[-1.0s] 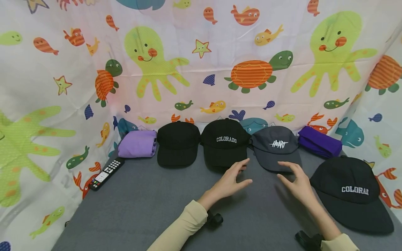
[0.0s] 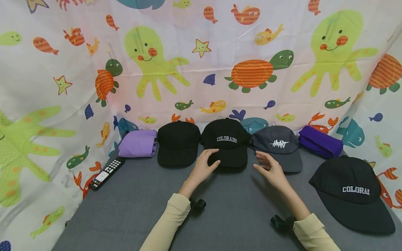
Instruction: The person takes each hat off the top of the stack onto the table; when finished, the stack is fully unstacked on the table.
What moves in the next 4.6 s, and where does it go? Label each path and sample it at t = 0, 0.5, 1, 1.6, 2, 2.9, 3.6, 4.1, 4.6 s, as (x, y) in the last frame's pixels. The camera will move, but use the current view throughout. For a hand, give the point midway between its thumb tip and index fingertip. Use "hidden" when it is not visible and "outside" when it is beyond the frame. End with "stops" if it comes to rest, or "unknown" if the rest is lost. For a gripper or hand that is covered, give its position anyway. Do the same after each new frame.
black COLORADO baseball cap: (225, 142) (225, 142) (226, 142) (225, 142) (225, 143) (227, 153) (223, 162) (218, 169) (210, 175)
left hand: (221, 155) (214, 152) (213, 150) (213, 148) (211, 146) (209, 149) (204, 157) (199, 163) (190, 168)
right hand: (255, 157) (248, 153) (244, 151) (244, 148) (246, 147) (253, 147) (248, 155) (246, 159) (237, 165)

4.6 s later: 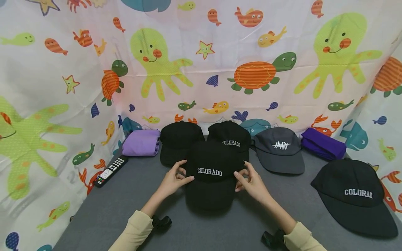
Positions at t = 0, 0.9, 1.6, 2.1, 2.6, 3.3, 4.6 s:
black COLORADO baseball cap: (211, 174) (193, 186) (175, 194) (158, 199) (141, 199) (133, 190) (136, 184)
left hand: (192, 168) (175, 179) (157, 188) (139, 193) (124, 195) (116, 189) (123, 182)
right hand: (238, 165) (219, 177) (201, 183) (186, 186) (174, 192) (156, 200) (162, 193)

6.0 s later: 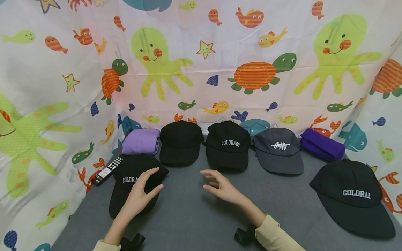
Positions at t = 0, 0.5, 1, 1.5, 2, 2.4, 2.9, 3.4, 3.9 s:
left hand: (164, 176) (186, 177) (201, 172) (211, 166) (215, 158) (215, 153) (215, 148) stops
right hand: (204, 178) (222, 167) (233, 164) (239, 161) (243, 156) (244, 152) (244, 149) stops

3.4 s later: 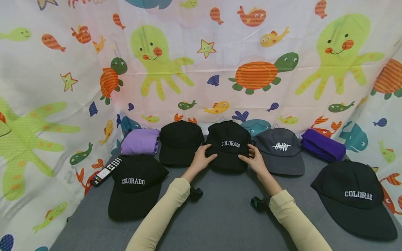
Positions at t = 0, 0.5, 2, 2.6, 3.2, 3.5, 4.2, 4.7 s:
black COLORADO baseball cap: (229, 146) (228, 147) (226, 165) (232, 171) (240, 179) (246, 183) (262, 195) (278, 203)
left hand: (215, 148) (213, 148) (207, 152) (213, 160) (219, 168) (223, 171) (237, 182) (250, 189)
right hand: (245, 149) (247, 149) (248, 154) (257, 163) (266, 171) (271, 174) (287, 186) (305, 195)

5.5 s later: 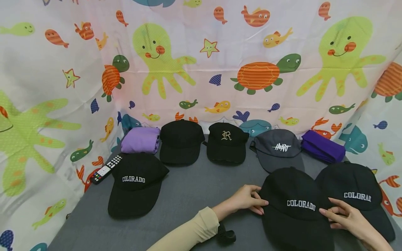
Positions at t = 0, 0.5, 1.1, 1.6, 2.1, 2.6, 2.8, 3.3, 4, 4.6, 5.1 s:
left hand: (266, 195) (267, 192) (269, 191) (268, 191) (267, 190) (264, 187) (261, 185) (243, 179) (227, 168) (220, 158) (216, 153)
right hand: (326, 202) (326, 201) (325, 198) (324, 198) (326, 196) (320, 191) (314, 187) (295, 183) (267, 175) (244, 168) (242, 159)

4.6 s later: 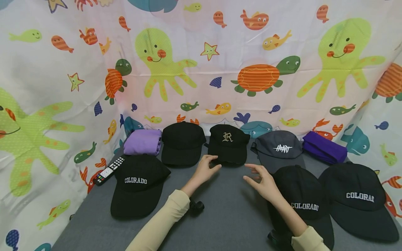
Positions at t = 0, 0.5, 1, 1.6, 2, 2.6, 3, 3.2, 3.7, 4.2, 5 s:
black cap with gold R: (228, 144) (228, 144) (228, 144) (228, 144) (228, 144) (228, 147) (228, 149) (227, 150) (226, 153) (224, 163) (222, 178)
left hand: (221, 160) (218, 154) (217, 151) (220, 148) (220, 148) (219, 149) (218, 150) (217, 150) (213, 151) (209, 154) (206, 168)
right hand: (245, 170) (243, 161) (243, 155) (241, 151) (241, 151) (242, 152) (243, 154) (244, 153) (246, 153) (247, 158) (246, 170)

